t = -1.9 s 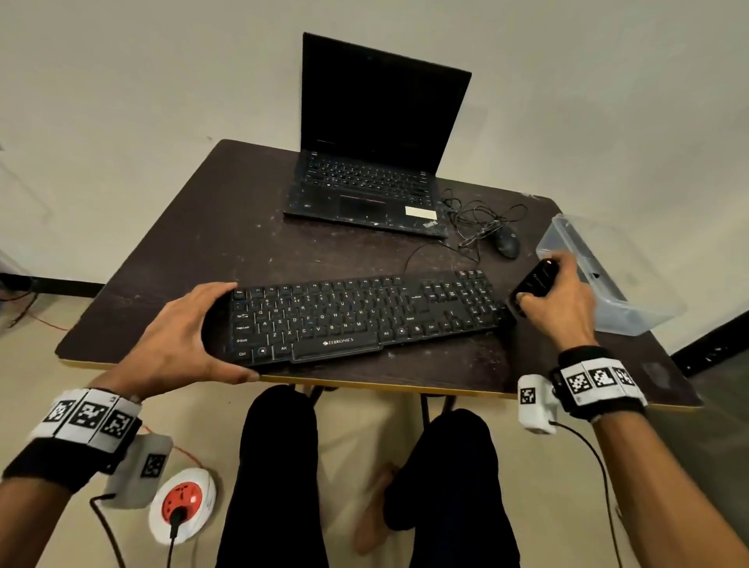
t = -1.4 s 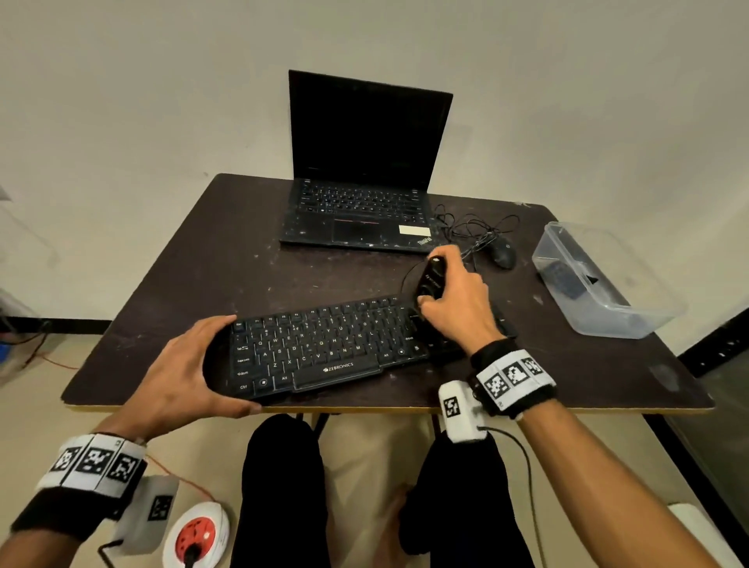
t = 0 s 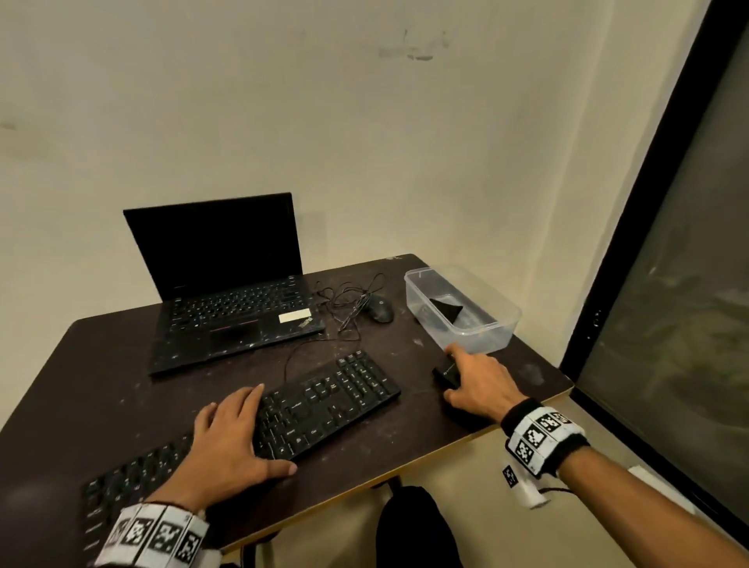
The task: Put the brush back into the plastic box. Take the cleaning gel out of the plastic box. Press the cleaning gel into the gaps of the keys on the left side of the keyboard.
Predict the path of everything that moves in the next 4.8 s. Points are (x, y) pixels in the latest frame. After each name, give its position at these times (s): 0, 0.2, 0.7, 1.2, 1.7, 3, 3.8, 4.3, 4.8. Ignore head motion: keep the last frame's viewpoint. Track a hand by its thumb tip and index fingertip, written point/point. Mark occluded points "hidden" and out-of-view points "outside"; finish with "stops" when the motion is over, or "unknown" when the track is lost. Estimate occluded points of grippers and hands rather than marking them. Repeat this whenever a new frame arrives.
black cleaning brush: (451, 379) (455, 395) (461, 386) stops
black cleaning gel: (447, 309) (447, 309) (444, 309) (443, 307) (464, 300) (235, 398) (105, 494) (107, 513) (102, 511)
left hand: (301, 456)/(259, 374) (302, 456)/(268, 378) (307, 466)/(280, 380) (310, 464)/(281, 374) (309, 469)/(285, 379) outside/(104, 460) (151, 567)/(69, 461) outside/(85, 465) (147, 565)/(92, 466)
right hand: (446, 393)/(449, 352) (441, 368)/(444, 343) (454, 315)/(444, 306) (454, 323)/(453, 323) (452, 278)/(456, 280) (240, 403)/(232, 392) (102, 495)/(99, 481) (115, 510)/(101, 476) (112, 523)/(102, 489)

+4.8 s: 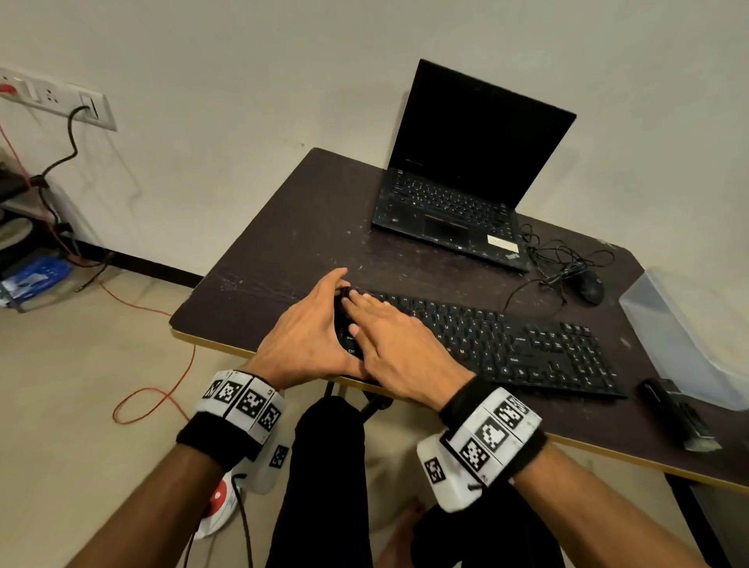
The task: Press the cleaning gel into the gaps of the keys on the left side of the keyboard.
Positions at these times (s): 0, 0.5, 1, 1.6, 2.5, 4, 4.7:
black cleaning gel: (345, 309) (346, 297) (349, 321) (354, 338) (378, 352) (348, 343) (393, 334)
left hand: (378, 373)/(350, 270) (384, 376)/(347, 272) (379, 372)/(350, 275) (375, 367)/(351, 285) (382, 374)/(354, 280) (367, 363)/(350, 289) (375, 374)/(349, 289)
right hand: (356, 323)/(347, 292) (364, 309)/(348, 285) (364, 330)/(345, 304) (370, 337)/(346, 318) (383, 357)/(370, 346) (362, 351)/(345, 343) (413, 347)/(397, 340)

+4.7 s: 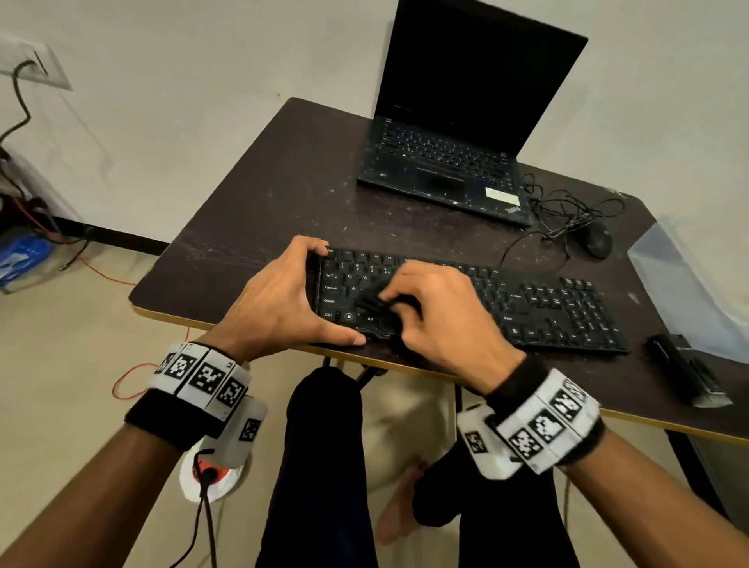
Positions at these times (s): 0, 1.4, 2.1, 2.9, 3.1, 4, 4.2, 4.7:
black cleaning gel: (380, 300) (381, 261) (342, 250) (378, 247) (405, 249) (394, 248) (377, 249) (405, 246)
left hand: (361, 344)/(330, 252) (364, 348)/(329, 249) (366, 346)/(329, 241) (367, 349)/(333, 248) (368, 349)/(334, 249) (385, 344)/(355, 232) (385, 345)/(359, 241) (384, 348)/(359, 239)
right hand: (403, 312)/(385, 306) (391, 268)/(379, 257) (360, 256)/(347, 247) (397, 259)/(383, 248) (416, 260)/(406, 251) (400, 255)/(392, 247) (387, 257)/(376, 250) (417, 256)/(405, 247)

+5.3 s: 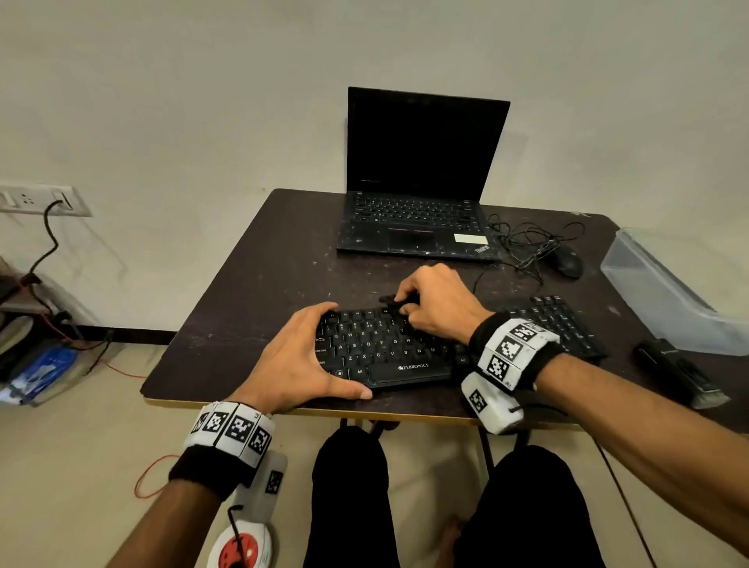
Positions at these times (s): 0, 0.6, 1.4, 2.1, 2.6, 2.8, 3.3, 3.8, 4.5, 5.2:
black cleaning gel: (398, 302) (377, 320) (394, 323) (379, 314) (392, 338) (383, 358) (365, 354) (424, 342) (440, 333) (414, 338)
left hand: (371, 399)/(338, 303) (369, 397)/(338, 306) (370, 397)/(337, 307) (369, 394)/(337, 307) (370, 394)/(338, 308) (370, 394)/(338, 308) (369, 393)/(337, 309) (371, 394)/(338, 309) (369, 397)/(339, 309) (411, 393)/(369, 305)
right hand: (406, 312)/(397, 306) (381, 325)/(372, 320) (395, 330)/(387, 325) (376, 325)/(369, 321) (389, 345)/(383, 339) (383, 364)/(376, 357) (370, 362)/(363, 356) (421, 352)/(416, 344) (441, 338)/(435, 332) (418, 344)/(411, 337)

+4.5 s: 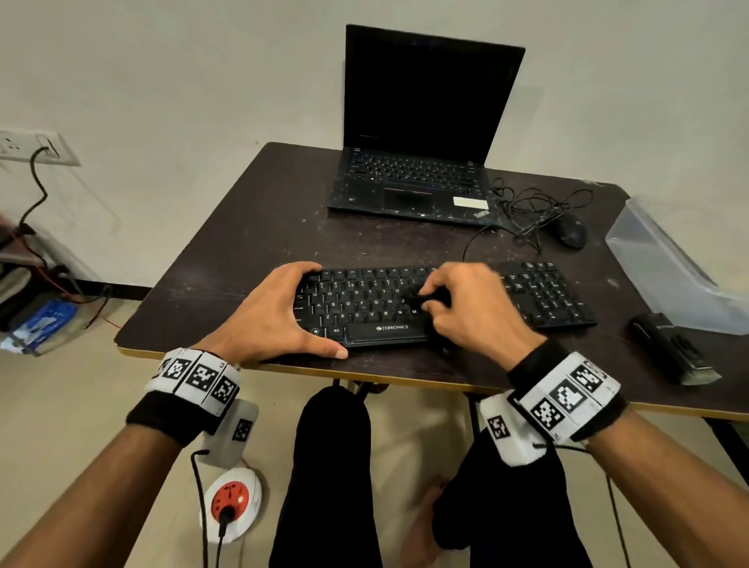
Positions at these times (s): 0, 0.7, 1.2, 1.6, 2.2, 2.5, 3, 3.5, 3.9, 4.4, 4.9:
black cleaning gel: (426, 297) (398, 301) (407, 281) (383, 295) (374, 297) (373, 290) (379, 268) (378, 252) (379, 269) (408, 268) (421, 266)
left hand: (345, 357)/(323, 268) (390, 355)/(355, 266) (390, 354)/(357, 267) (390, 355)/(356, 265) (389, 353)/(356, 266) (388, 354)/(355, 265) (390, 354)/(352, 255) (390, 354)/(349, 246) (390, 355)/(352, 250) (388, 356)/(356, 264) (388, 357)/(355, 264)
right hand: (426, 302)/(420, 295) (401, 307)/(395, 300) (398, 289)/(394, 285) (383, 303)/(377, 300) (373, 306)/(369, 304) (375, 300)/(371, 298) (377, 279)/(374, 276) (374, 261)/(372, 259) (378, 278)/(375, 273) (410, 277)/(405, 273) (419, 278)/(415, 276)

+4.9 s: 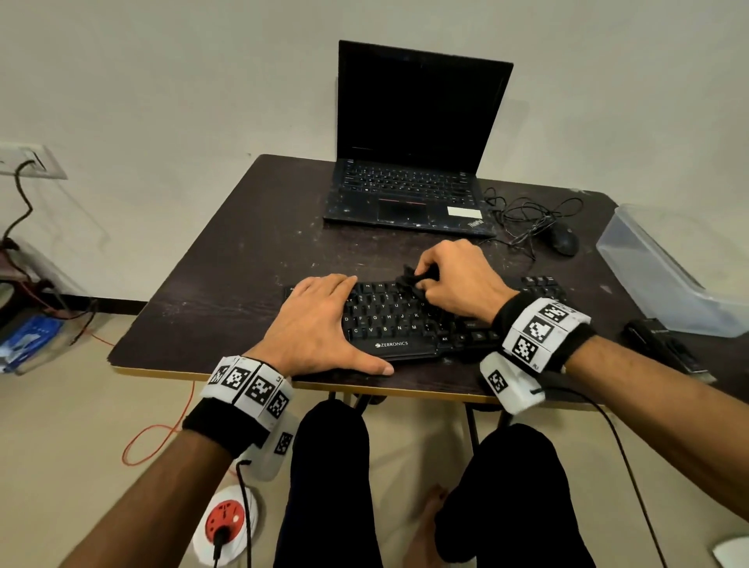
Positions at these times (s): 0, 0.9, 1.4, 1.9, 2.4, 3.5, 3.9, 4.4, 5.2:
black cleaning gel: (420, 276) (408, 311) (432, 308) (442, 313) (428, 335) (454, 327) (445, 301) (430, 296) (405, 320)
right hand: (419, 289)/(414, 287) (403, 322)/(402, 319) (422, 318)/(421, 314) (431, 322)/(431, 316) (422, 342)/(421, 335) (446, 334)/(448, 332) (435, 309)/(435, 306) (424, 303)/(424, 300) (399, 332)/(400, 328)

